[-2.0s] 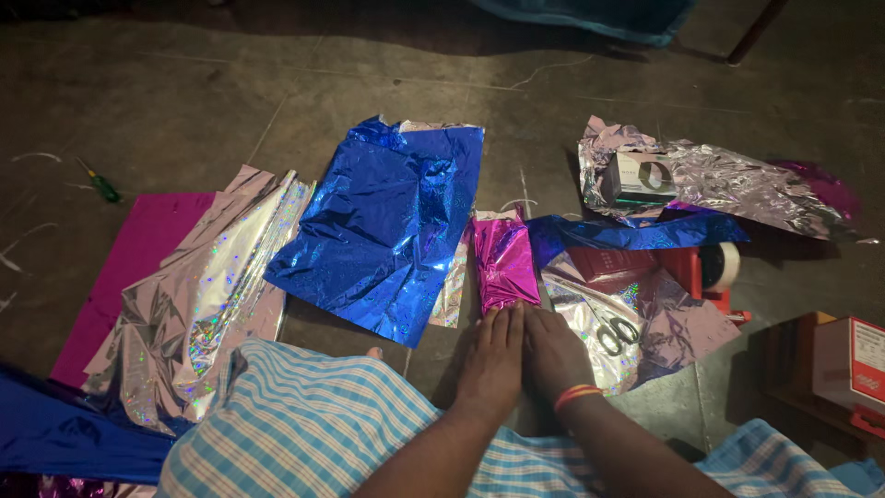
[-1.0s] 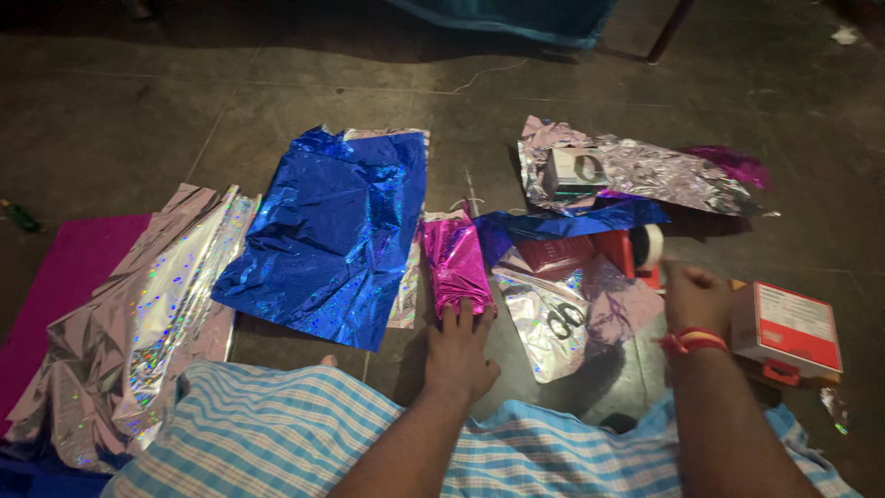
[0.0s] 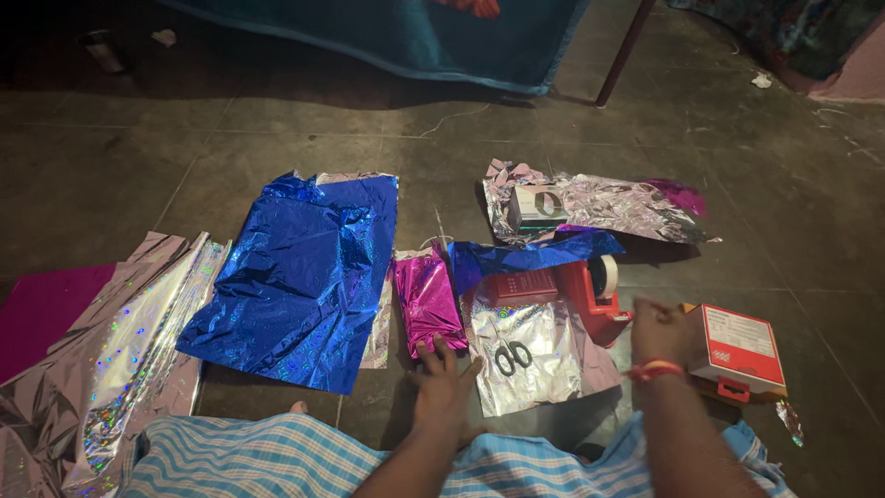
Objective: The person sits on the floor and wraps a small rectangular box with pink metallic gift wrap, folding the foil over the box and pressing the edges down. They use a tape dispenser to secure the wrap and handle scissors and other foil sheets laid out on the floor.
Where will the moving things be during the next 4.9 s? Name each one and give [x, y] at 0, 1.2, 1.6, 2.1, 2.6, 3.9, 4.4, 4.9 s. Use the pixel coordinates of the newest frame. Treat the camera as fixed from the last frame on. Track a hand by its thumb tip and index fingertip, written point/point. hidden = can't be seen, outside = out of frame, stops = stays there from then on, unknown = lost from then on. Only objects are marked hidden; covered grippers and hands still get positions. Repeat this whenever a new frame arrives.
strip of clear tape: hidden [618, 320] [607, 308] [614, 309] [610, 325] [547, 337] [451, 323] [438, 330]
left hand: [490, 436]/[478, 353] [494, 442]/[474, 349] [491, 441]/[467, 348] [490, 440]/[466, 350] [488, 440]/[468, 349] [494, 434]/[458, 335] [481, 437]/[442, 352] [469, 439]/[440, 352]
right hand: [635, 303]/[646, 305] [627, 322]/[636, 345] [611, 312]/[616, 316] [619, 308]/[637, 324] [614, 333]/[627, 347] [562, 350]/[555, 340] [451, 323]/[452, 316] [438, 335]/[441, 321]

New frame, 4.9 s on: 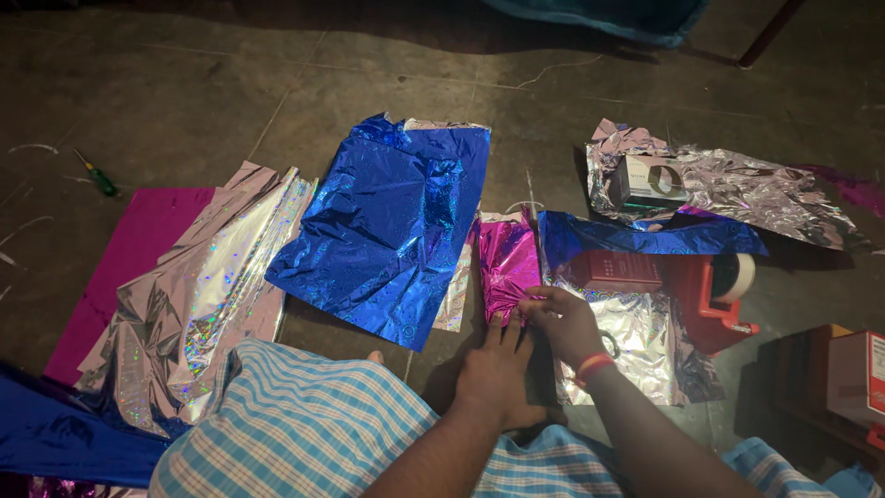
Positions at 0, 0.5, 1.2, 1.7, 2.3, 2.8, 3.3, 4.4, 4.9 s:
box wrapped in pink metallic foil: [509, 271] [512, 271] [512, 270] [508, 273] [512, 269] [508, 274] [523, 282] [508, 295] [503, 289]
strip of clear tape: [524, 303] [522, 299] [516, 287] hidden hidden hidden hidden hidden hidden
left hand: [548, 421]/[525, 327] [563, 429]/[524, 325] [559, 429]/[528, 325] [553, 424]/[521, 335] [526, 328]/[504, 293] [504, 295]/[474, 284] [473, 281]/[476, 279] [501, 383]/[519, 352] [495, 340]/[502, 338]
right hand: [525, 308]/[528, 293] [525, 311]/[527, 297] [514, 284]/[549, 263] [537, 293]/[532, 276] [563, 301]/[570, 282] [532, 291]/[528, 301] [625, 265]/[565, 279] [558, 342]/[542, 308] [537, 369]/[532, 307]

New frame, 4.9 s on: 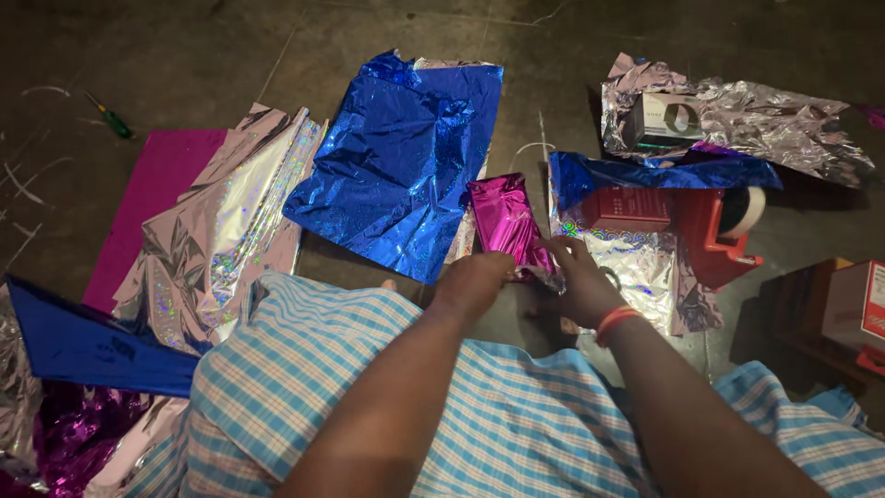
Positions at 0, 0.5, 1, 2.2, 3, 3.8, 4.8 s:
left hand: [500, 278]/[507, 277] [501, 270]/[515, 253] [516, 274]/[518, 264] [529, 265]/[522, 265] [476, 272]/[486, 258] [505, 272]/[508, 269] [504, 263]/[493, 231]
right hand: [540, 306]/[538, 247] [537, 275]/[532, 270] [537, 267]/[534, 259] [542, 264]/[550, 255] [533, 277]/[527, 262] [528, 275]/[525, 260] [514, 294]/[506, 264]

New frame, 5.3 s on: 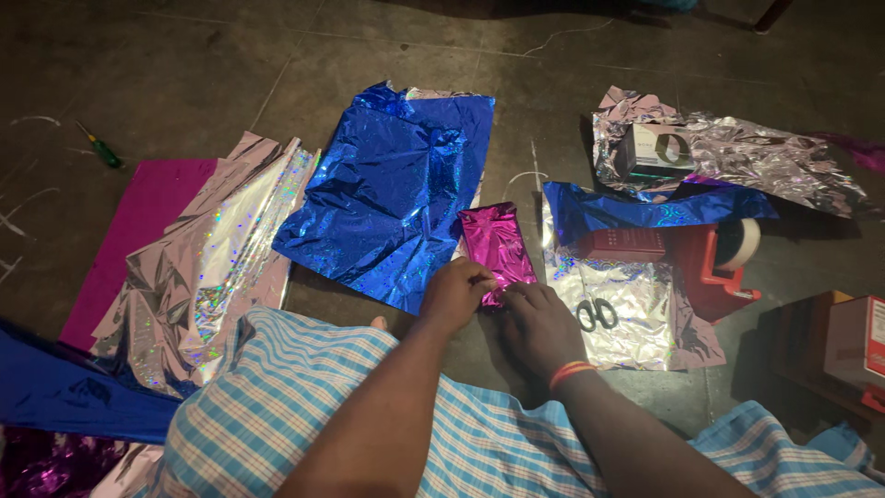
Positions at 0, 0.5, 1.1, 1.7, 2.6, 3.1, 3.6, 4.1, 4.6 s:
strip of clear tape: hidden hidden hidden hidden hidden [730, 273] [733, 288] [744, 294] [738, 304]
left hand: [495, 284]/[490, 279] [470, 245]/[472, 241] [523, 357]/[518, 312] [543, 360]/[515, 304] [556, 362]/[525, 286] stops
right hand: [508, 318]/[503, 294] [504, 315]/[497, 291] [523, 308]/[515, 270] [550, 290]/[555, 248] [704, 241]/[714, 245] [737, 282]/[728, 275] [750, 290]/[755, 298] [742, 306]/[749, 319] [735, 319]/[734, 338]

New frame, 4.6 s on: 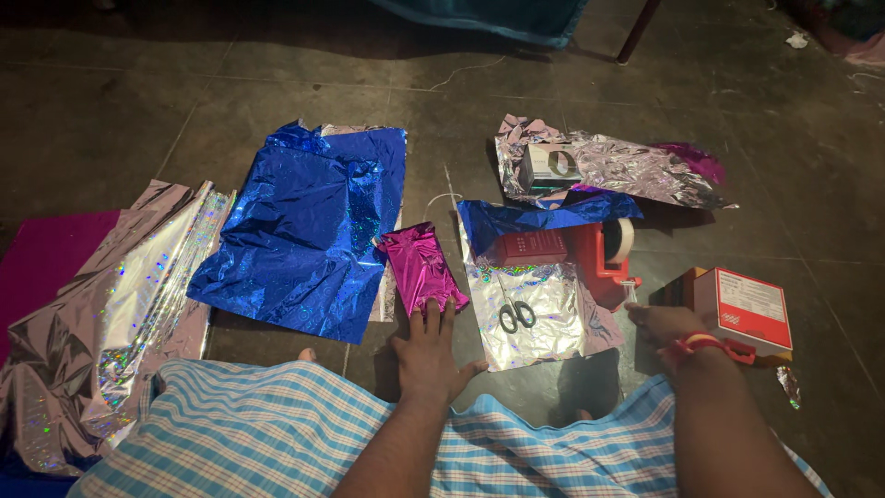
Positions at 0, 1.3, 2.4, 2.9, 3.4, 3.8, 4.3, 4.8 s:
box wrapped in pink metallic foil: [423, 271] [423, 270] [409, 270] [399, 269] stops
strip of clear tape: [631, 293] [581, 307] [440, 293] [421, 295] [419, 291] [426, 285] [422, 286] [413, 287]
left hand: [486, 368]/[448, 299] [486, 368]/[448, 298] [446, 376]/[429, 336] [466, 370]/[430, 304] stops
right hand: [629, 307]/[631, 323] [586, 305]/[583, 308] [443, 299]/[438, 278] [435, 304]/[431, 300] [432, 298]/[425, 281] [439, 283]/[438, 284] [435, 291]/[435, 291] [429, 299]/[431, 293]

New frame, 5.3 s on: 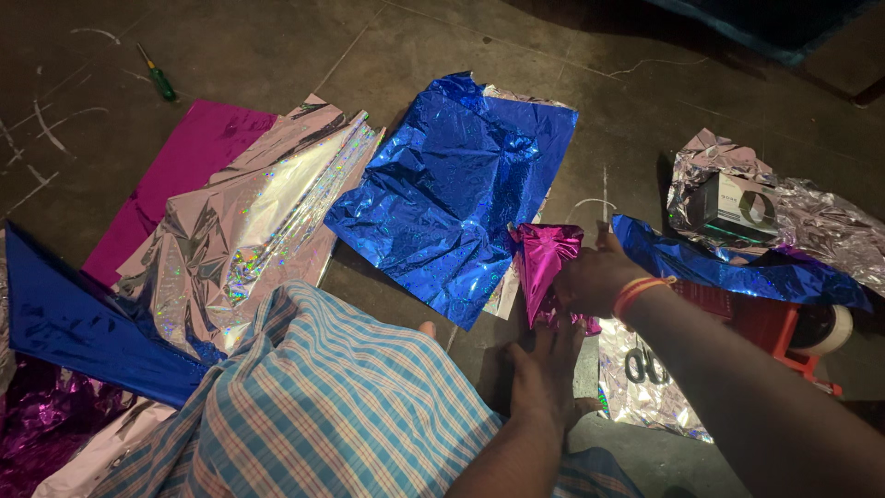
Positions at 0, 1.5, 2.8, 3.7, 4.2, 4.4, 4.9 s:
box wrapped in pink metallic foil: [550, 274] [569, 278] [574, 304] [568, 307] [595, 287] [593, 279] [604, 271]
left hand: [600, 408]/[579, 320] [601, 368]/[588, 329] [546, 304]/[523, 284] [541, 330]/[540, 331] [535, 300]/[539, 290] [535, 292]/[550, 288] [543, 280]/[557, 277]
right hand: [569, 310]/[574, 304] [603, 312]/[611, 307] [608, 326]/[632, 309] [596, 342]/[590, 347] [615, 336]/[603, 320] [614, 334]/[607, 309] [614, 329]/[611, 300]

